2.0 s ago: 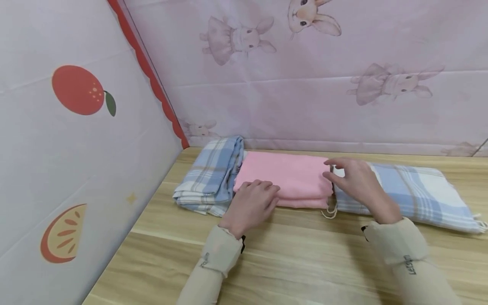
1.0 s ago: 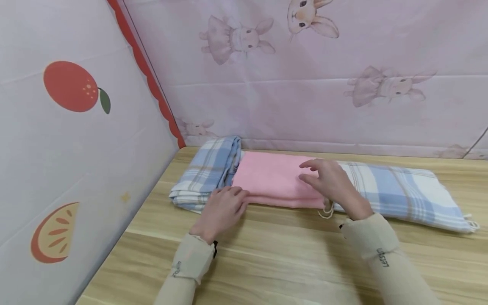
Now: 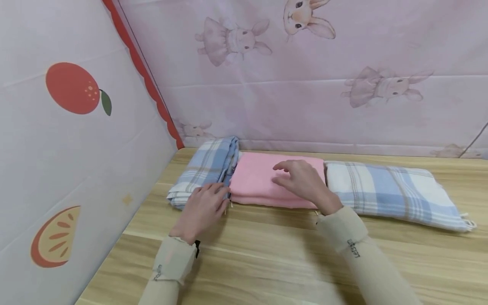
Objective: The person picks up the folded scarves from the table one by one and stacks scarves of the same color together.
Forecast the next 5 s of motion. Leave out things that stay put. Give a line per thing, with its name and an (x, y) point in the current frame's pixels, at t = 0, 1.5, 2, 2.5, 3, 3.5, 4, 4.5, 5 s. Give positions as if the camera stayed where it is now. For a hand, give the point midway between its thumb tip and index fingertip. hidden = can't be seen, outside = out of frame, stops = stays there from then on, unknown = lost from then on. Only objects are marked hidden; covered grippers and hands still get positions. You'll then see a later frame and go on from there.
left hand: (225, 194) (203, 189) (200, 190) (198, 190) (196, 187) (198, 190) stops
right hand: (270, 174) (236, 186) (230, 191) (222, 197) (216, 196) (208, 195) (210, 205) (212, 208) (212, 212)

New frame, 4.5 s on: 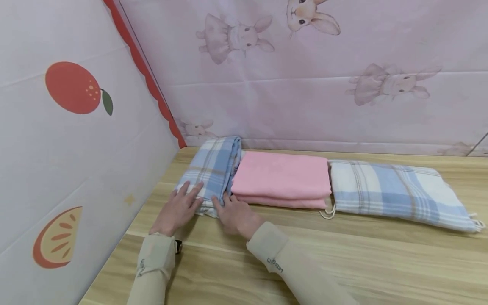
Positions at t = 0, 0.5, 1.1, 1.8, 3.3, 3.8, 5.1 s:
folded blue plaid scarf: (210, 175) (211, 175) (209, 178) (207, 184) (203, 184) (200, 187) (201, 188)
left hand: (199, 190) (199, 192) (196, 194) (193, 202) (204, 202) (198, 204) (173, 191)
right hand: (214, 208) (215, 212) (213, 217) (206, 221) (218, 191) (217, 199) (187, 220)

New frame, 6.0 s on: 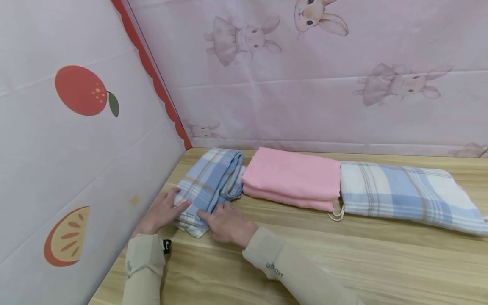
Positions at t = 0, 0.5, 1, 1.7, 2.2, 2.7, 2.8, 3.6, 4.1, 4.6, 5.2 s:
folded blue plaid scarf: (208, 190) (207, 190) (208, 191) (208, 192) (207, 192) (208, 194) (209, 194) (209, 195) (211, 198) (212, 202) (213, 203)
left hand: (182, 195) (184, 197) (186, 195) (190, 203) (192, 206) (196, 214) (196, 214) (196, 198) (201, 206) (207, 216) (199, 199)

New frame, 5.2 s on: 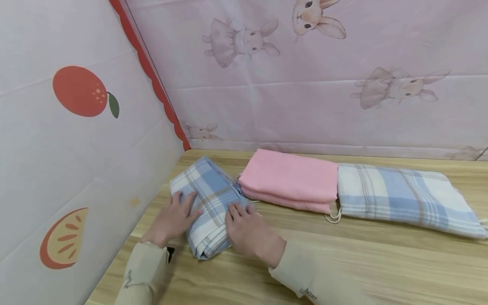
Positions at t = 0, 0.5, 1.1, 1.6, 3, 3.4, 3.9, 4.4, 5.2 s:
folded blue plaid scarf: (210, 205) (213, 205) (214, 207) (216, 207) (221, 214) (222, 216) (220, 219) stops
left hand: (197, 201) (190, 186) (191, 186) (191, 187) (192, 202) (193, 209) (193, 214) (192, 215) (181, 204)
right hand: (225, 222) (209, 240) (208, 243) (211, 241) (234, 239) (241, 236) (245, 233) (245, 240) (243, 227)

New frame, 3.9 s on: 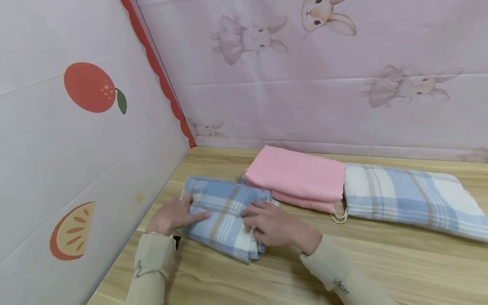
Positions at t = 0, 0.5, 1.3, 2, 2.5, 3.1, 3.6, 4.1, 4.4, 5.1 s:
left hand: (198, 210) (197, 212) (186, 201) (188, 194) (189, 194) (190, 193) (192, 195) (192, 197) (191, 198) (189, 194)
right hand: (250, 231) (250, 238) (248, 225) (254, 211) (256, 212) (254, 212) (254, 208) (254, 205) stops

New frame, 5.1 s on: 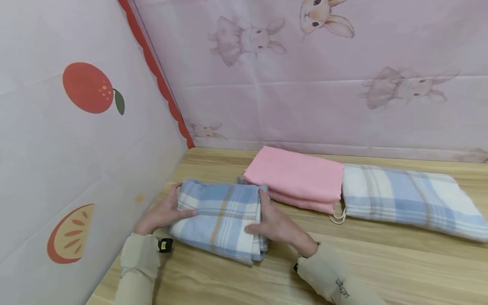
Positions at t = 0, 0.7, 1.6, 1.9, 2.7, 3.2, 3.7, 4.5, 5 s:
folded blue plaid scarf: (220, 219) (218, 219) (221, 213) (222, 211) (230, 206) (234, 203) (239, 199) (254, 194) (264, 191)
left hand: (188, 195) (186, 194) (186, 187) (187, 185) (191, 179) (195, 175) (198, 172) (209, 170) (218, 168)
right hand: (250, 204) (244, 202) (250, 197) (252, 194) (262, 189) (268, 185) (273, 182) (286, 176) (298, 174)

